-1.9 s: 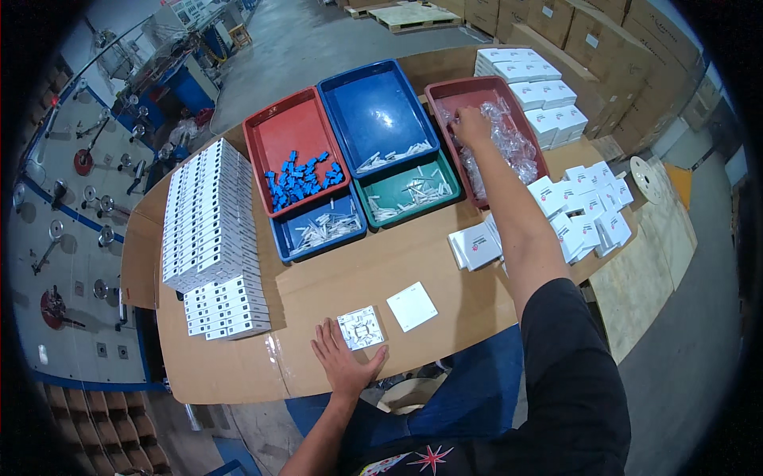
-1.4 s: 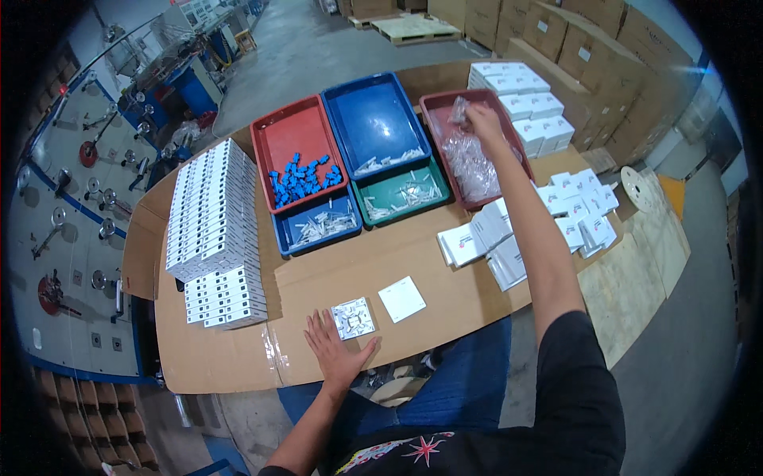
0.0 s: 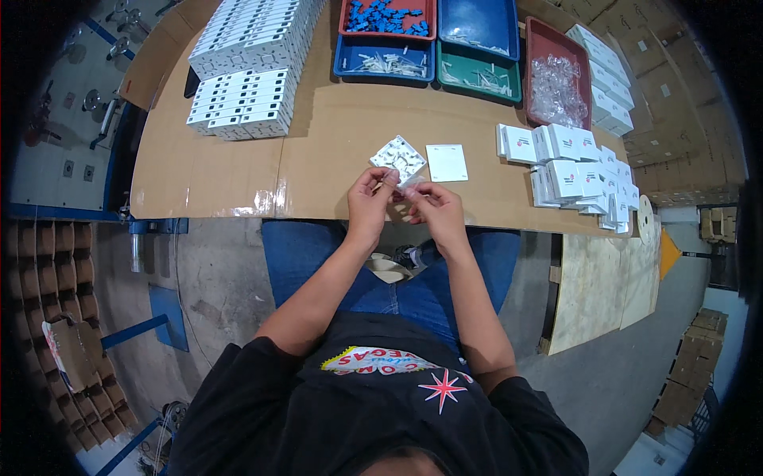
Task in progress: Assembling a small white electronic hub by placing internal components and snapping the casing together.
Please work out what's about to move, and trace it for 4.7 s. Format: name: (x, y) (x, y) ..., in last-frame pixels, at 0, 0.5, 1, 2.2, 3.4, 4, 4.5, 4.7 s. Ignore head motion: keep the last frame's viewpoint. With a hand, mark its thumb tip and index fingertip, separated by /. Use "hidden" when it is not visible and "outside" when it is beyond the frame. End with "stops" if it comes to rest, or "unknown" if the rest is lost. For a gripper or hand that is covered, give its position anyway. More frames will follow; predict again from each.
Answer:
left hand: (389, 170)/(391, 171) (388, 175)/(393, 180) (394, 184)/(396, 185) (394, 187)/(395, 183) (403, 199)/(398, 179) stops

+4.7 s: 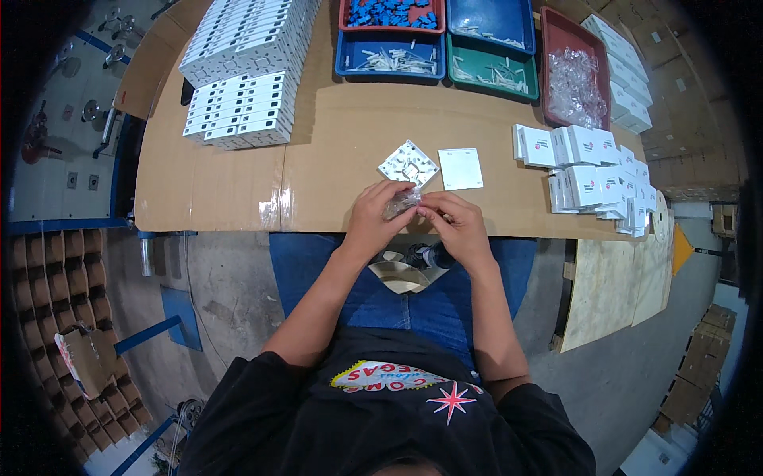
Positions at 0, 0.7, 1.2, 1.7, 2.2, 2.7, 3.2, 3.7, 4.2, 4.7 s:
small clear plastic bag: (403, 203) (378, 185) (379, 186) (377, 182) (384, 182) (387, 181) (385, 180) (391, 185) (384, 186) (374, 184)
small white plastic pin: hidden hidden hidden (477, 113) (405, 168) hidden hidden hidden hidden hidden
left hand: (414, 210)/(411, 187) (391, 185)/(377, 165) (393, 188)/(378, 168) (394, 184)/(380, 164) (399, 186)/(390, 162) (398, 188)/(394, 164) (397, 187)/(388, 161) (403, 192)/(393, 165) (394, 191)/(386, 165) (390, 185)/(374, 165)
right hand: (424, 212)/(422, 203) (513, 77)/(515, 74) (509, 65)/(512, 66) (476, 115)/(478, 106) (407, 173)/(409, 165) (403, 181)/(403, 174) (401, 178)/(401, 174) (403, 177)/(398, 174) (402, 180)/(394, 176) (481, 48)/(482, 47)

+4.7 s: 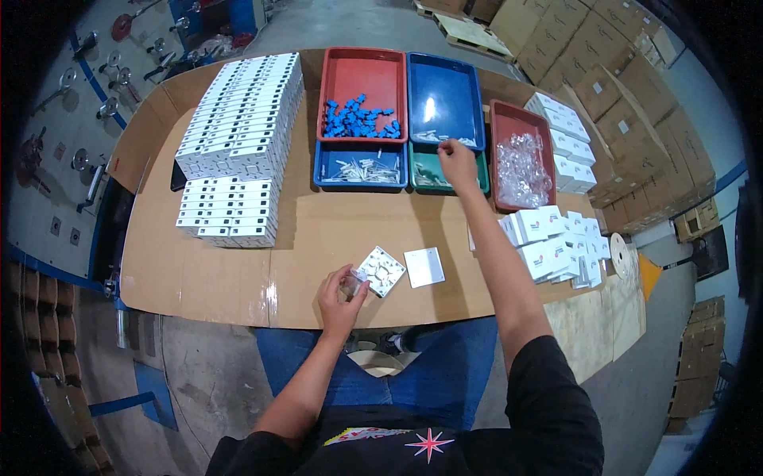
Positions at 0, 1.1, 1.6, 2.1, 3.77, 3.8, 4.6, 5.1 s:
small clear plastic bag: (352, 283) (361, 283) (359, 288) (365, 283) (372, 282) (373, 283) (359, 279) (366, 282)
small white plastic pin: hidden hidden (467, 136) (394, 266) hidden hidden hidden hidden
left hand: (366, 284)/(351, 267) (373, 287)/(357, 268) (371, 290)/(357, 272) (378, 287)/(368, 268) (379, 292)/(372, 269) (379, 293)/(372, 269) (374, 282)/(360, 264) (379, 285)/(365, 268)
right hand: (440, 149)/(442, 147) (447, 134)/(447, 133) (459, 138)/(460, 137) (398, 266)/(397, 260) (381, 281)/(378, 280) (381, 281)/(378, 280) (392, 206)/(392, 200) (393, 160)/(384, 150)

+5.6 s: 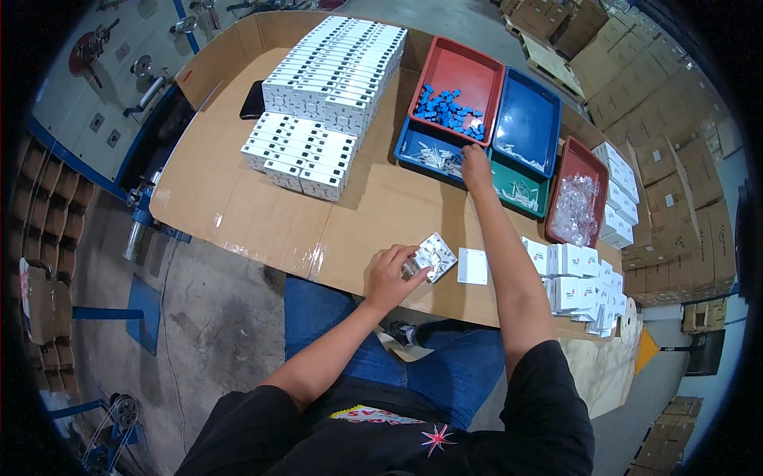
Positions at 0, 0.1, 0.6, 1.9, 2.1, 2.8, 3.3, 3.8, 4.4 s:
small white plastic pin: hidden hidden hidden hidden hidden hidden hidden (502, 201) (432, 259)
right hand: (465, 155)/(463, 156) (470, 154)/(467, 152) (466, 219)/(467, 215) (431, 253)/(431, 250) (466, 234)/(466, 231) (509, 188)/(506, 186) (508, 188)/(509, 187) (500, 204)/(502, 205) (432, 260)/(431, 259)

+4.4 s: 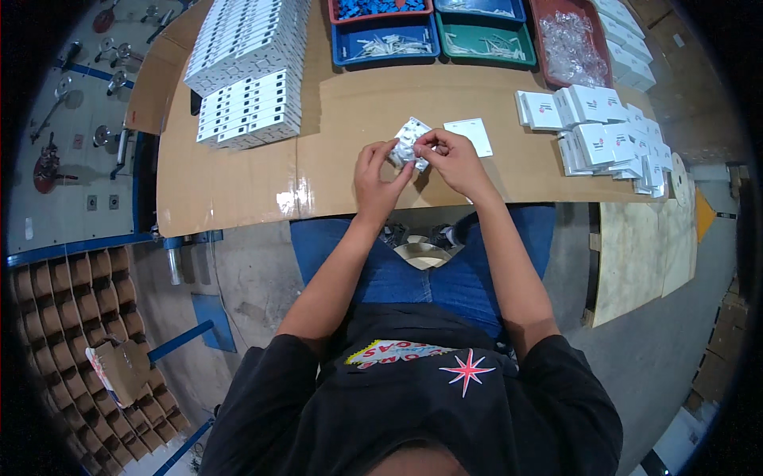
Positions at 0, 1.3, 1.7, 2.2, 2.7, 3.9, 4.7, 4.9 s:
small white plastic pin: hidden hidden hidden hidden hidden (453, 145) (420, 152) hidden
right hand: (417, 149)/(417, 149) (416, 147)/(418, 144) (467, 90)/(467, 87) (464, 6)/(464, 4) (455, 8)/(450, 8) (450, 141)/(451, 139) (423, 155)/(426, 149) (415, 157)/(419, 152)

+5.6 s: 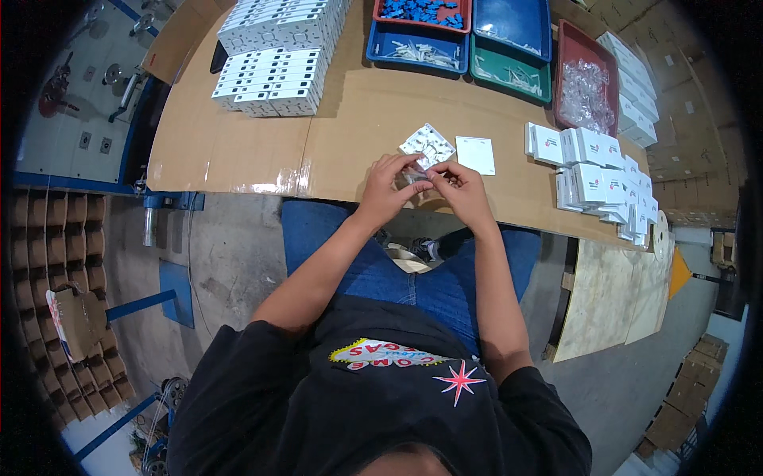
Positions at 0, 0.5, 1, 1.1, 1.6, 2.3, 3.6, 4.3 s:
left hand: (425, 183)/(419, 157) (413, 169)/(413, 165) (405, 167)/(406, 162) (405, 167)/(406, 161) (408, 170)/(412, 167) stops

